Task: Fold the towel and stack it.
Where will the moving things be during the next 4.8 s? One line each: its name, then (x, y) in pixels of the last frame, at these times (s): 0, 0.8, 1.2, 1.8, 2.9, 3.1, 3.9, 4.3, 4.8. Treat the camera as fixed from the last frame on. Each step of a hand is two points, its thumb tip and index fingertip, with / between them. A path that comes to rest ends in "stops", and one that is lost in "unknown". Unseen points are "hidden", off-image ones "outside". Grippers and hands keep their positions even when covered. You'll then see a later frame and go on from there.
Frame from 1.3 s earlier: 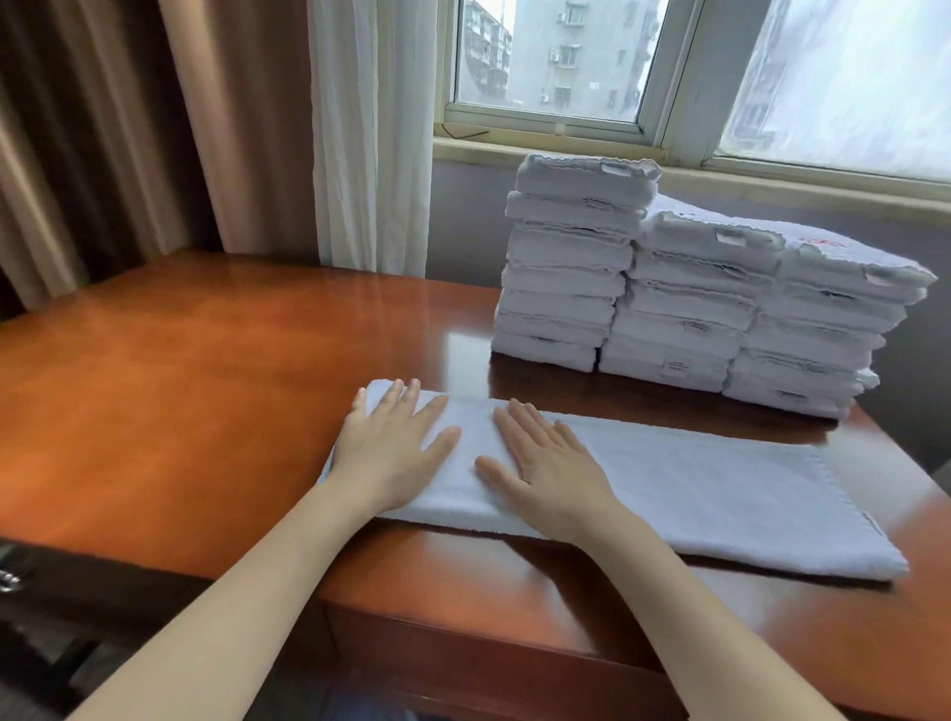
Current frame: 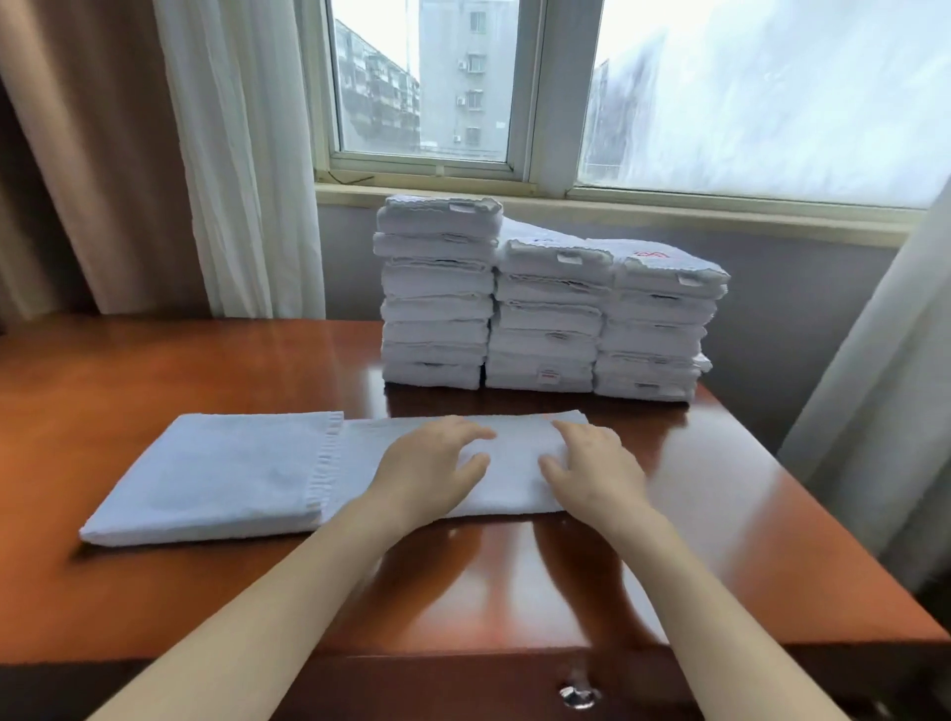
white towel with red flower logo: (342, 473) (360, 471) (345, 468) (285, 444) (272, 478) (292, 485) (470, 513) (460, 525) (473, 494)
left hand: (483, 448)/(495, 424) (551, 438)/(556, 418) (504, 395)/(508, 410) (214, 386)/(231, 385) (228, 427)/(248, 404) (251, 444)/(262, 416) (426, 511)/(406, 438) (417, 524)/(426, 453) (419, 502)/(434, 422)
right hand: (547, 451)/(556, 416) (581, 450)/(593, 394) (529, 382)/(536, 342) (297, 395)/(283, 375) (288, 442)/(299, 409) (332, 437)/(322, 418) (524, 497)/(517, 483) (516, 511)/(504, 452) (525, 512)/(506, 423)

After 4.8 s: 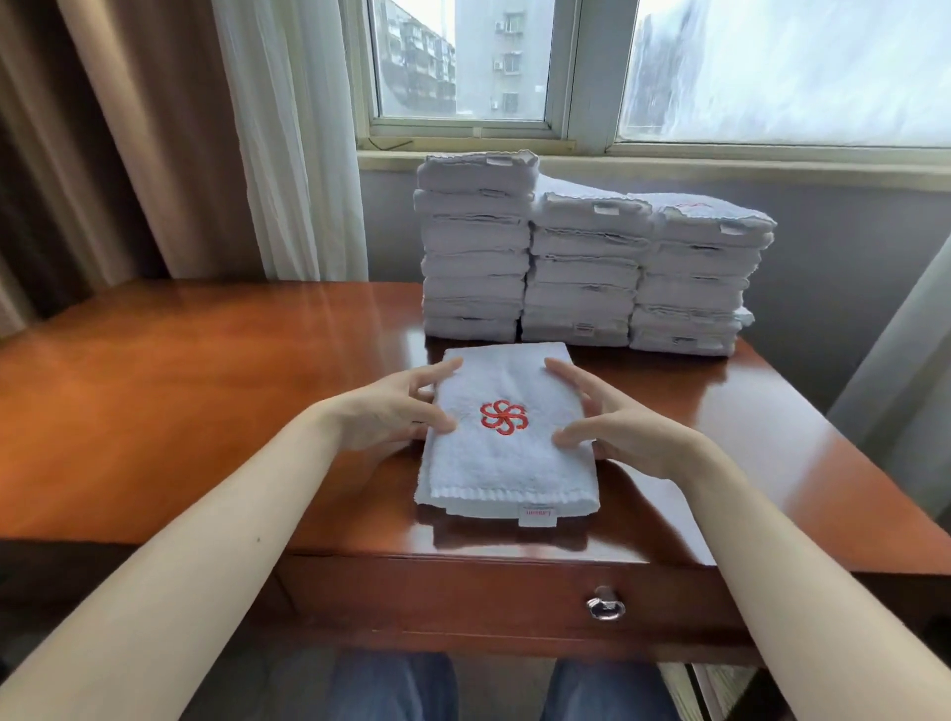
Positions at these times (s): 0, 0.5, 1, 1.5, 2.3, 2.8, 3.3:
white towel with red flower logo: (507, 430) (511, 392) (565, 316) (641, 147) (595, 152) (584, 189) (586, 172)
left hand: (457, 434)/(470, 367) (472, 407)/(487, 343) (514, 325)/(529, 272) (573, 158)/(594, 107) (554, 147)/(566, 133) (548, 196)/(555, 175) (557, 173)/(556, 173)
right hand: (555, 446)/(538, 367) (555, 408)/(536, 343) (620, 340)/(594, 276) (704, 156)/(678, 94) (633, 152)/(616, 127) (622, 187)/(606, 174) (616, 182)/(615, 177)

